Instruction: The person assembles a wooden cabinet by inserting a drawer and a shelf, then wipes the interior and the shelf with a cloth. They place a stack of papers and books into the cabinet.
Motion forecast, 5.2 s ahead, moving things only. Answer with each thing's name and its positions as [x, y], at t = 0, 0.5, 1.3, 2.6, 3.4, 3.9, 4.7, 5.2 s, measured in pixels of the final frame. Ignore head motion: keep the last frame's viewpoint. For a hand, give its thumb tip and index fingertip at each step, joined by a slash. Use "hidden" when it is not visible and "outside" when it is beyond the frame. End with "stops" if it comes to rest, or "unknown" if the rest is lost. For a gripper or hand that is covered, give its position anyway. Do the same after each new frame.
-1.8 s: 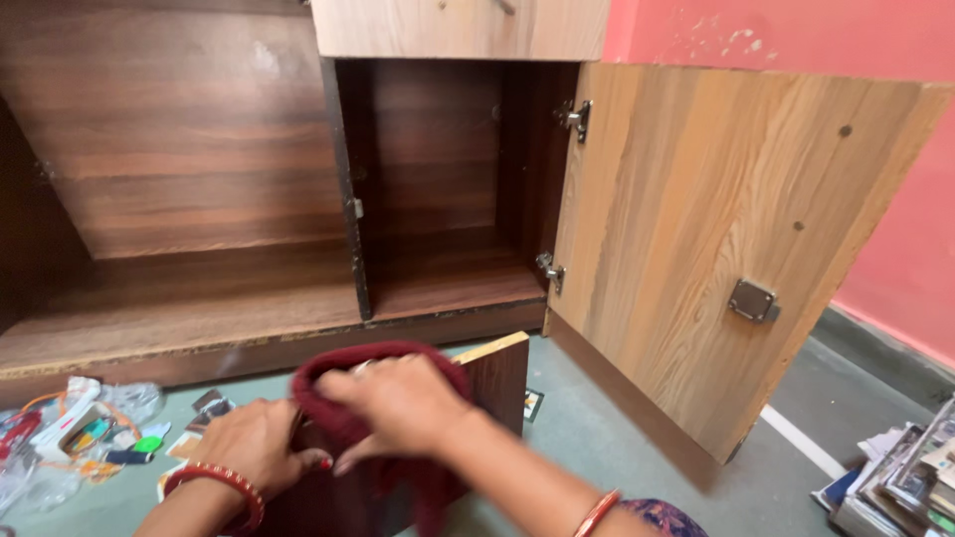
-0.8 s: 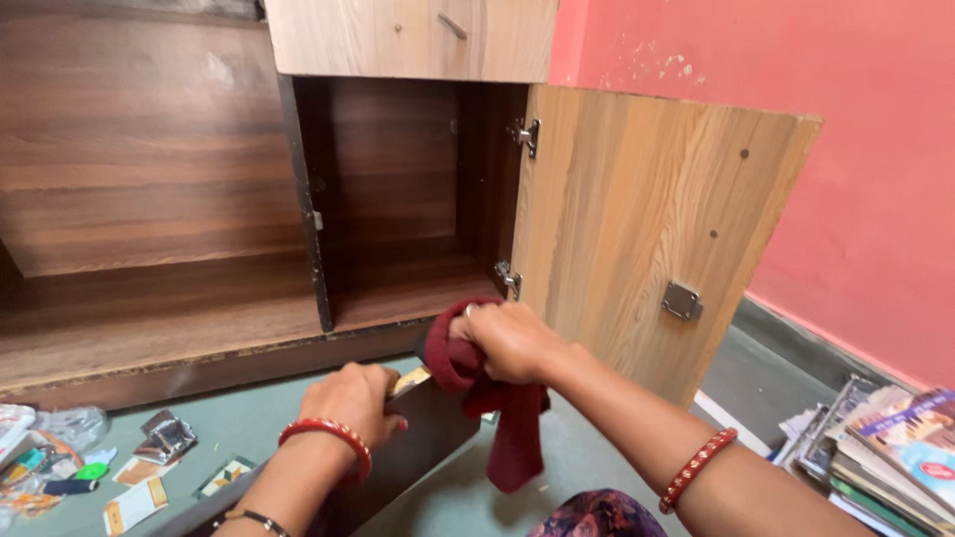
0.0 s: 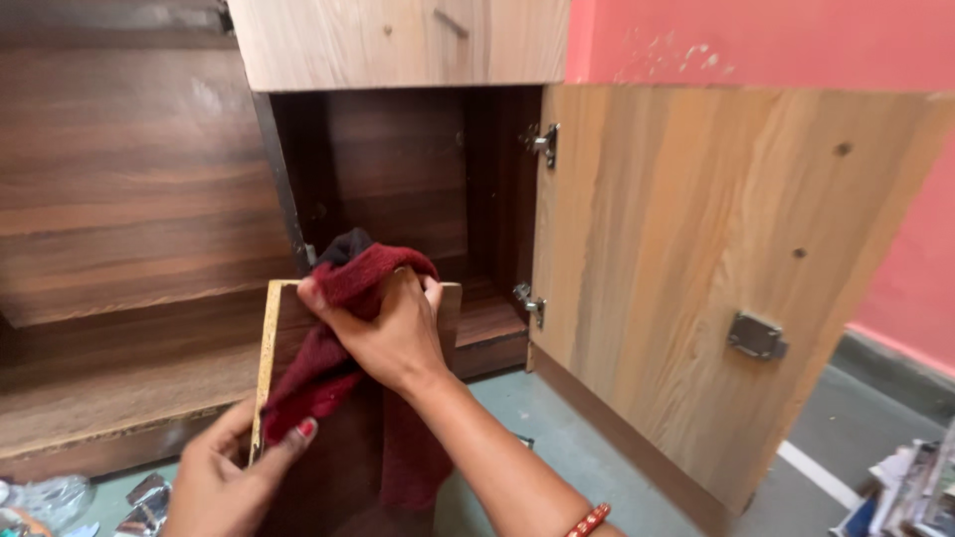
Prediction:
dark brown wooden shelf board: [343, 433] [329, 408] [360, 404] [392, 400] [334, 445] [369, 493] [190, 153] [294, 22]
maroon cloth with dark lining: [366, 343] [366, 353] [390, 418] [448, 418] [484, 505] [497, 529] hidden hidden
left hand: [302, 427]/[296, 393] [252, 288]/[283, 310] [292, 276]/[322, 284] [346, 280]/[363, 284] [257, 303]/[280, 312] [305, 350]/[302, 355] outside outside
right hand: [305, 297]/[341, 287] [291, 362]/[338, 315] [339, 416]/[328, 388] [459, 364]/[427, 361] [444, 491]/[486, 474] outside/[373, 414] [426, 254]/[304, 149] [503, 77]/[413, 26]

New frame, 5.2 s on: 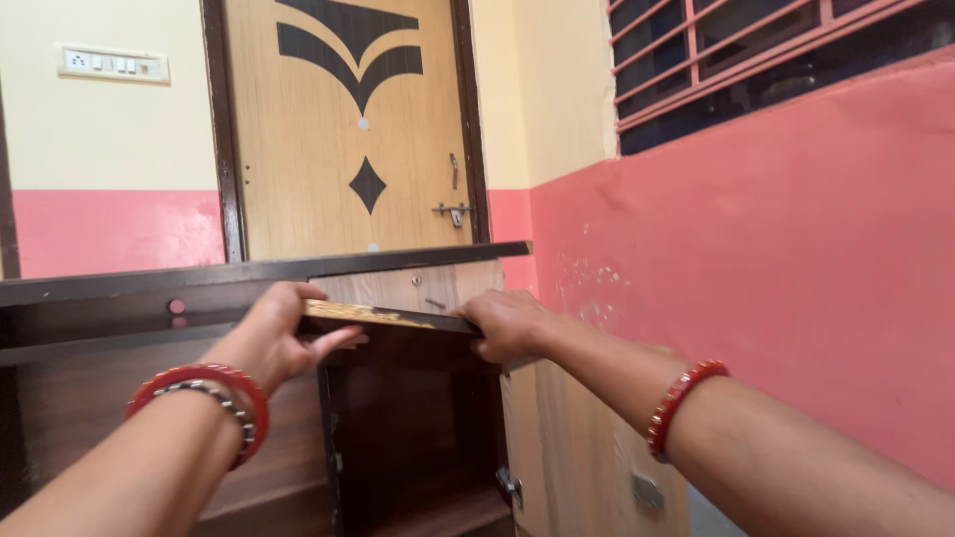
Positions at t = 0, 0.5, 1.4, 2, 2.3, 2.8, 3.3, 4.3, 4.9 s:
dark brown wooden shelf board: [406, 334] [456, 320] [435, 359] [442, 360] [439, 353] [435, 352] [426, 358] [417, 382] [413, 390]
left hand: [320, 294]/[330, 307] [404, 293]/[399, 306] [382, 354]/[388, 360] [384, 355]/[390, 361] [383, 348]/[390, 353] [375, 341]/[379, 346] [364, 353]/[370, 353] [370, 390]/[375, 397] [365, 397]/[373, 402]
right hand: [482, 348]/[448, 331] [509, 336]/[495, 328] [498, 366]/[460, 346] [492, 365]/[457, 346] [487, 358]/[455, 340] [471, 363]/[450, 343] [462, 365]/[448, 354] [456, 386]/[434, 369] [451, 391]/[429, 372]

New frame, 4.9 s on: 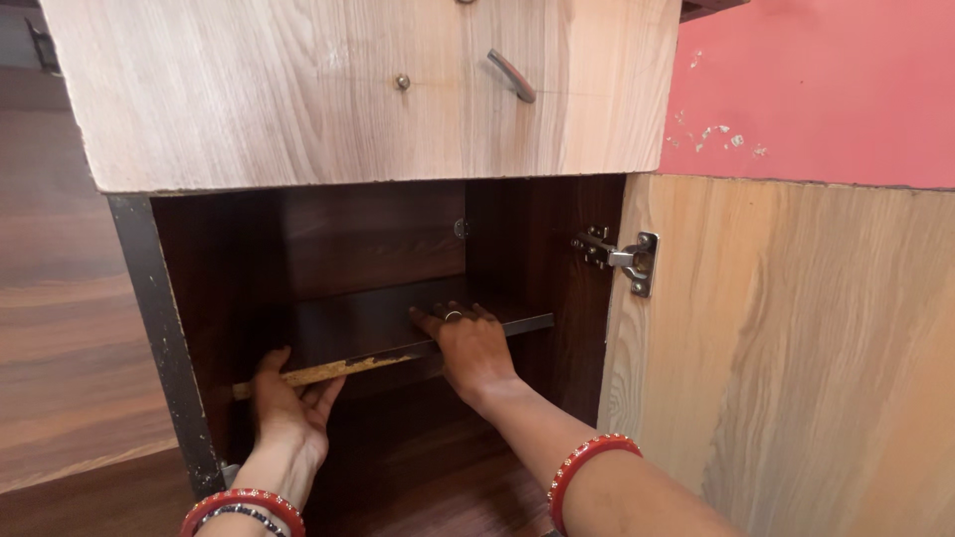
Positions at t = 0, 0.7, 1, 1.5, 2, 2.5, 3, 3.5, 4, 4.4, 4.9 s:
dark brown wooden shelf board: [380, 336] [390, 333] [381, 335] [383, 327] [388, 319] [391, 317] [383, 314] [390, 326] [383, 332] [374, 328] [374, 328]
left hand: [282, 347]/[301, 350] [322, 353]/[327, 352] [322, 350]/[330, 351] [321, 353]/[331, 350] [327, 344]/[329, 346] [382, 348]/[389, 357] [358, 392]/[385, 326] [353, 417]/[388, 332] [364, 450]/[383, 342] [412, 443]/[419, 419] [364, 518]/[358, 501]
right hand: [455, 344]/[414, 304] [451, 357]/[422, 311] [433, 376]/[430, 339] [402, 330]/[397, 347] [403, 329]/[394, 333] [407, 324]/[408, 331] [430, 322]/[427, 341] [427, 361]/[420, 330] [451, 412]/[401, 337] [444, 399]/[443, 389] [403, 476]/[409, 465]

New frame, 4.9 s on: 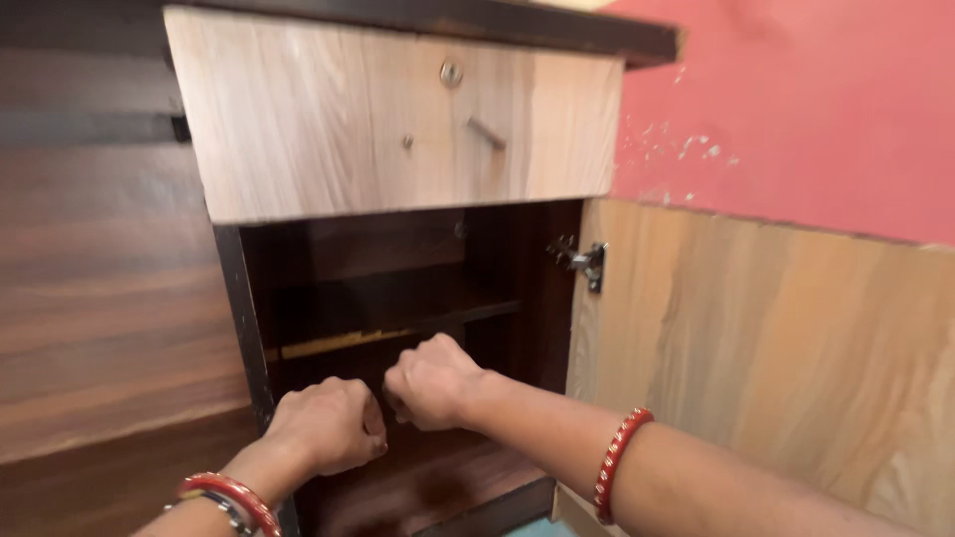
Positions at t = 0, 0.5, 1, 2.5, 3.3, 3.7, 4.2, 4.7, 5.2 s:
left hand: [379, 441]/[374, 431] [407, 437]/[400, 442] [490, 461]/[483, 450] outside outside outside outside outside [662, 529]/[636, 522]
right hand: [408, 417]/[412, 410] [419, 430]/[426, 424] [511, 471]/[514, 464] outside outside outside outside outside outside

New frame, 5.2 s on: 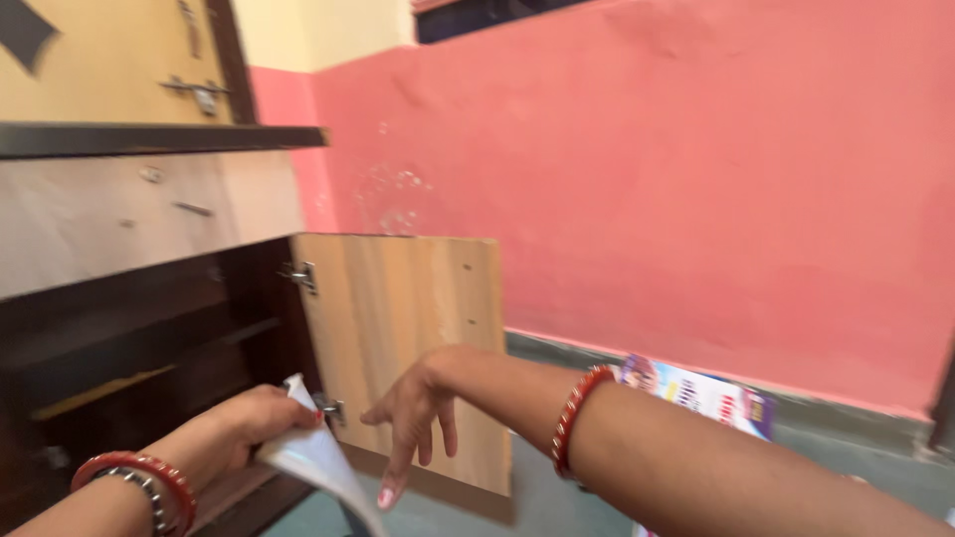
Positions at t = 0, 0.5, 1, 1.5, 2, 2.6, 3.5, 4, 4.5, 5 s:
white spiral-bound notebook: [321, 462] [179, 381] [121, 334] [125, 344] [109, 333] [117, 335] [234, 320] stops
left hand: [321, 417]/[318, 423] [169, 356]/[170, 352] [102, 339]/[85, 349] [123, 378]/[129, 349] [138, 382]/[113, 350] [171, 402]/[111, 367] [433, 415]/[436, 388] [598, 436]/[595, 398] [618, 462]/[596, 392] [614, 430]/[619, 392]
right hand: [389, 502]/[371, 412] [283, 447]/[268, 364] [243, 332]/[200, 296] [224, 345]/[208, 325] [200, 334]/[211, 300] [183, 335]/[201, 322] [461, 394]/[450, 376] [662, 438]/[640, 409] [661, 460]/[637, 402] [669, 455]/[632, 394]

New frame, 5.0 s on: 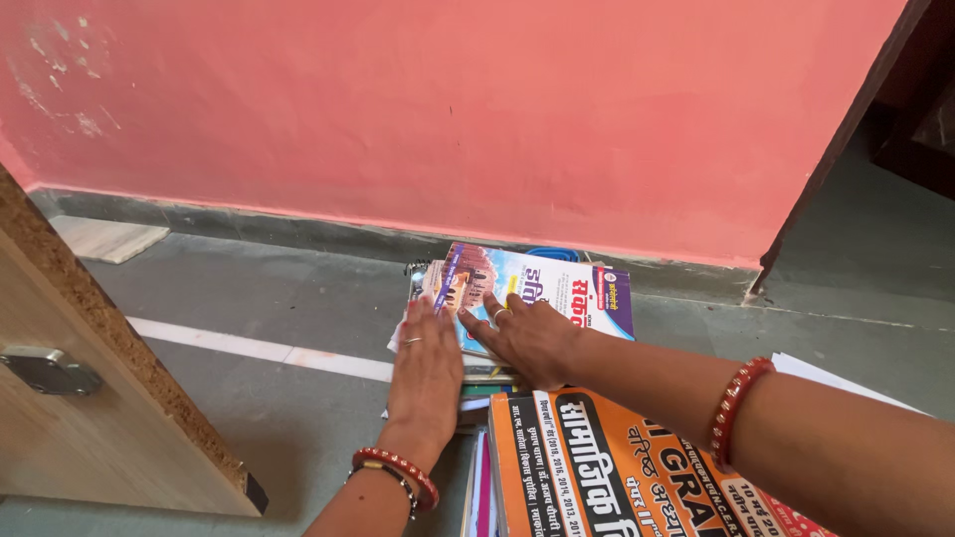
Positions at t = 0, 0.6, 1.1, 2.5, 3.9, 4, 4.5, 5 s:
bundle of books and papers: [525, 310] [522, 315] [516, 298] outside outside outside outside outside
left hand: [441, 368]/[445, 309] [437, 356]/[443, 339] [407, 354]/[411, 335] outside outside outside outside outside
right hand: [519, 391]/[463, 308] [521, 382]/[474, 305] [502, 329]/[452, 299] outside outside outside outside outside

